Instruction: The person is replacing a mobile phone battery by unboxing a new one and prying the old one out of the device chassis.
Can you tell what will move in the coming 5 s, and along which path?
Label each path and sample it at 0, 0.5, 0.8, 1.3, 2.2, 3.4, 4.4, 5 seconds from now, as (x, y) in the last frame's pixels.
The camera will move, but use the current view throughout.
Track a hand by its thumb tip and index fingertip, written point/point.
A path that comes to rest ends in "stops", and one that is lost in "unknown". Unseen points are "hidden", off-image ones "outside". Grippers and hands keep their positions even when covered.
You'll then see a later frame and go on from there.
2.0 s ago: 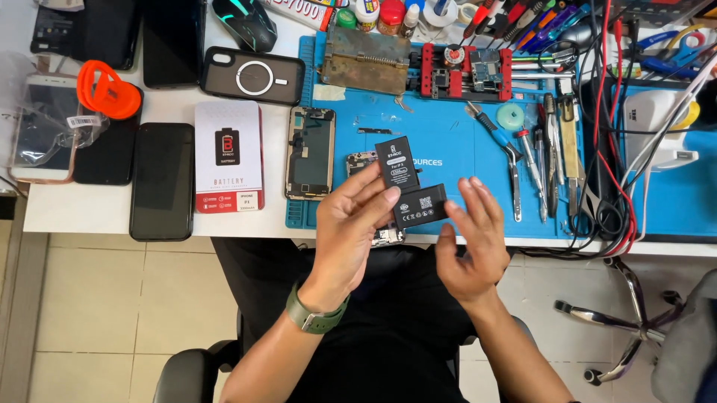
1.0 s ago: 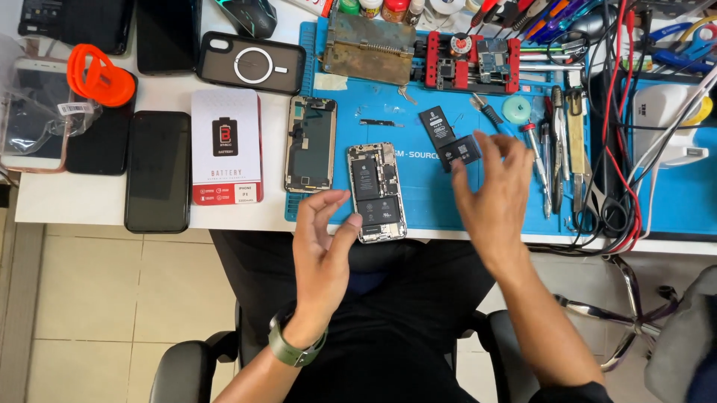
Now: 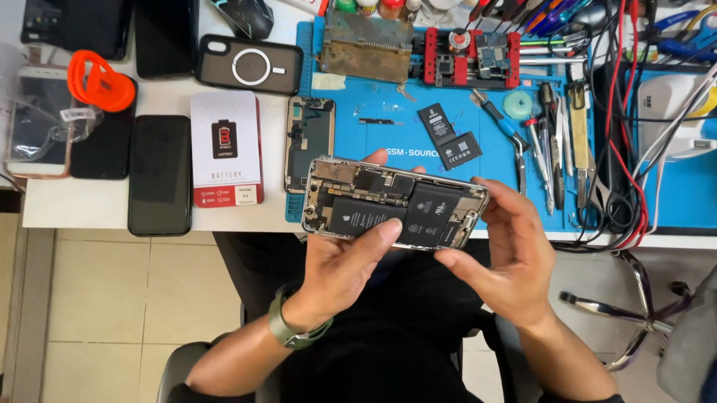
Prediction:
open phone chassis: (394, 206) (438, 211) (454, 215) (407, 241) (390, 240) (397, 265) (380, 260) (426, 246)
black L-shaped Apple battery: (398, 217) (432, 216) (444, 220) (412, 241) (401, 243) (411, 259) (411, 257) (410, 248)
left hand: (392, 226)/(380, 155) (425, 252)/(417, 135) (440, 259)/(430, 137) (410, 274)/(383, 172) (401, 276)/(375, 175) (404, 294)/(383, 177) (419, 280)/(393, 189) (406, 276)/(374, 185)
right hand: (445, 257)/(488, 185) (491, 234)/(520, 175) (508, 240)/(548, 186) (477, 248)/(492, 188) (471, 252)/(486, 194) (492, 274)/(495, 194) (636, 191)/(620, 197) (574, 140)/(569, 167)

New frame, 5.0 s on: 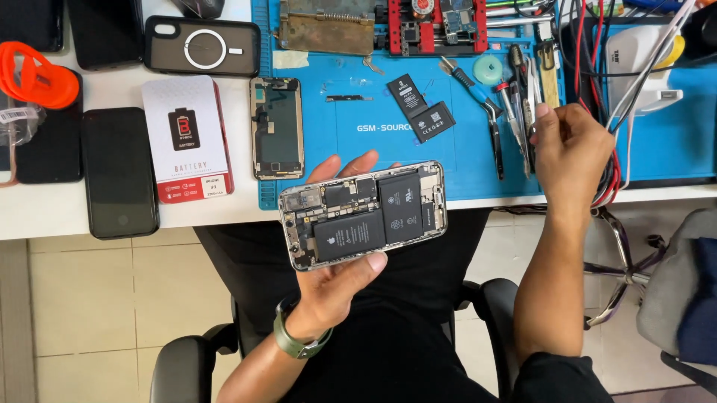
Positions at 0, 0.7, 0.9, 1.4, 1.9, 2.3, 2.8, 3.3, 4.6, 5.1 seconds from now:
open phone chassis: (363, 215) (363, 229) (367, 234) (373, 235) (367, 234) (368, 238) (375, 243) (371, 227) (369, 241) (365, 233)
black L-shaped Apple battery: (372, 224) (372, 238) (375, 243) (381, 243) (375, 242) (375, 247) (386, 250) (380, 234) (382, 248) (377, 238)
curved metal tweezers: (495, 142) (541, 163) (536, 184) (509, 280) (491, 281) (449, 310) (461, 330) (473, 307) (491, 290) (441, 325)
left hand: (376, 253)/(335, 162) (376, 274)/(335, 172) (371, 287)/(339, 173) (381, 283)/(353, 180) (374, 286)/(345, 177) (369, 286)/(336, 186) (389, 297)/(353, 194) (383, 275)/(339, 178) (390, 301)/(341, 197) (389, 291)/(337, 196)
right hand: (543, 102)/(540, 131) (550, 142)/(579, 132) (654, 248)/(669, 224) (493, 286)/(507, 264) (477, 290)/(489, 268) (464, 338)/(482, 318) (489, 340)/(452, 303) (471, 322)/(476, 298) (491, 304)/(490, 270) (445, 350)/(463, 339)

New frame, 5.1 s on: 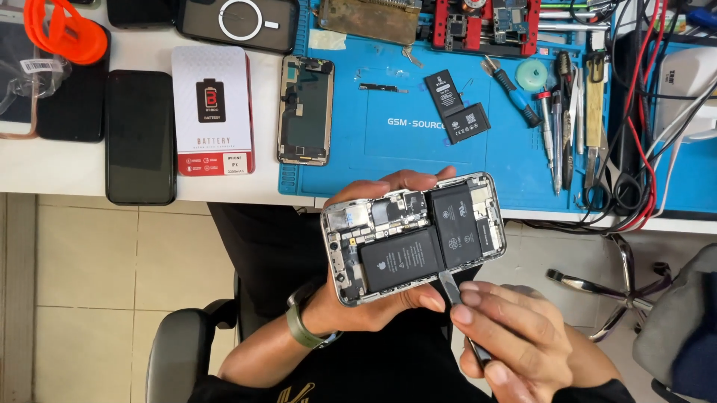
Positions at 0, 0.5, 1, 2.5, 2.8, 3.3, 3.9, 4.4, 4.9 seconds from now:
open phone chassis: (413, 238) (411, 235) (408, 237) (399, 218) (389, 204) (383, 219) (385, 223) (387, 187) (404, 177)
black L-shaped Apple battery: (426, 246) (423, 243) (422, 244) (418, 222) (414, 208) (428, 212) (496, 177) (498, 130) (500, 131)
curved metal tweezers: (476, 343) (519, 324) (463, 330) (504, 294) (447, 282) (471, 263) (517, 204) (547, 166) (546, 166)
left hand: (431, 304)/(388, 196) (428, 298)/(392, 188) (423, 300)/(381, 192) (414, 246)/(367, 174) (410, 231)/(354, 168) (422, 237)/(365, 192) (415, 233)/(365, 195) (390, 193)/(345, 150) (416, 188)/(366, 138)
right hand: (468, 365)/(495, 359) (502, 333)/(529, 304) (457, 345)/(477, 346) (491, 298)/(504, 283) (438, 285)/(443, 285) (437, 230)/(446, 189) (485, 186)/(494, 218) (500, 141)/(500, 168) (505, 142)/(498, 167)

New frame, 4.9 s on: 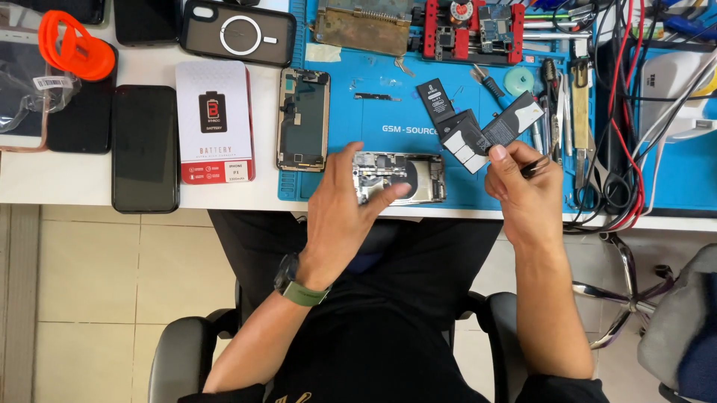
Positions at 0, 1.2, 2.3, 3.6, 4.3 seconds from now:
black L-shaped replacement battery: (440, 109) (440, 109) (440, 109) (446, 115) (396, 152)
black L-shaped Apple battery: (488, 134) (408, 162) (185, 117) (203, 126) (203, 126)
curved metal tweezers: (534, 167) hidden (434, 276) (515, 185) (515, 185)
left hand: (410, 190)/(362, 144) (348, 174)/(386, 143) (200, 115)/(176, 95) (390, 210)/(384, 144) (360, 161)/(405, 111)
right hand: (495, 145)/(489, 169) (462, 162)/(464, 159) (421, 214)/(418, 205) (437, 142)/(486, 95) (430, 174)/(422, 164)

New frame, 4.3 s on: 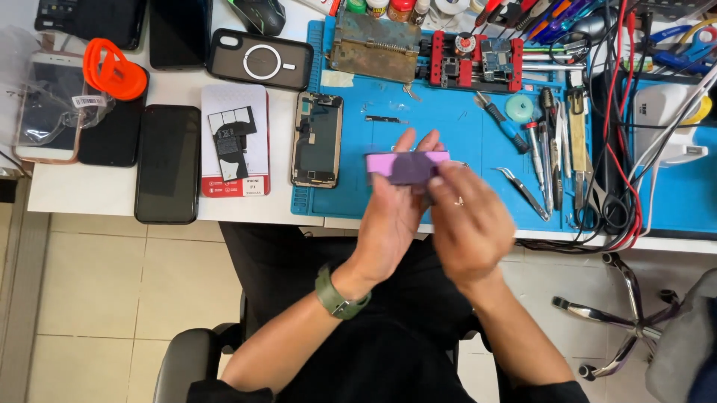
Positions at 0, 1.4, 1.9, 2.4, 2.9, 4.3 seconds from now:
black L-shaped replacement battery: (408, 168) (376, 204) (391, 230) (384, 225) (355, 199) outside
pink translucent protective film: (406, 167) (376, 202) (391, 228) (385, 222) (385, 215) (227, 145)
left hand: (374, 176)/(413, 131) (330, 188)/(399, 156) (364, 189)/(423, 184) (361, 179)/(407, 192) (319, 161)/(383, 159) outside
right hand: (437, 190)/(429, 180) (388, 225)/(392, 222) (385, 204)/(376, 193) (380, 196)/(374, 198) (415, 220)/(412, 220) (239, 112)/(243, 118)

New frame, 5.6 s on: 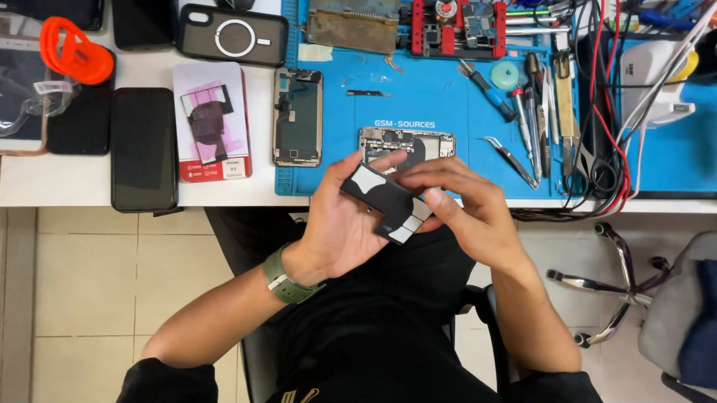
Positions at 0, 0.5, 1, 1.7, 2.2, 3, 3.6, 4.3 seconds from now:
black L-shaped replacement battery: (388, 203) (416, 195) (393, 238) (417, 209) (411, 156) (410, 150) stops
left hand: (358, 153)/(408, 156) (375, 181)/(397, 169) (387, 236)/(380, 228) (374, 213)/(367, 183) (364, 169)/(353, 121) (386, 164)/(383, 136) (385, 161)/(384, 139) (382, 156)/(384, 139)
right hand: (425, 194)/(404, 185) (433, 201)/(437, 188) (430, 235)/(401, 234) (429, 237)/(438, 196) (425, 168)/(428, 144) (424, 166)/(423, 142) stops

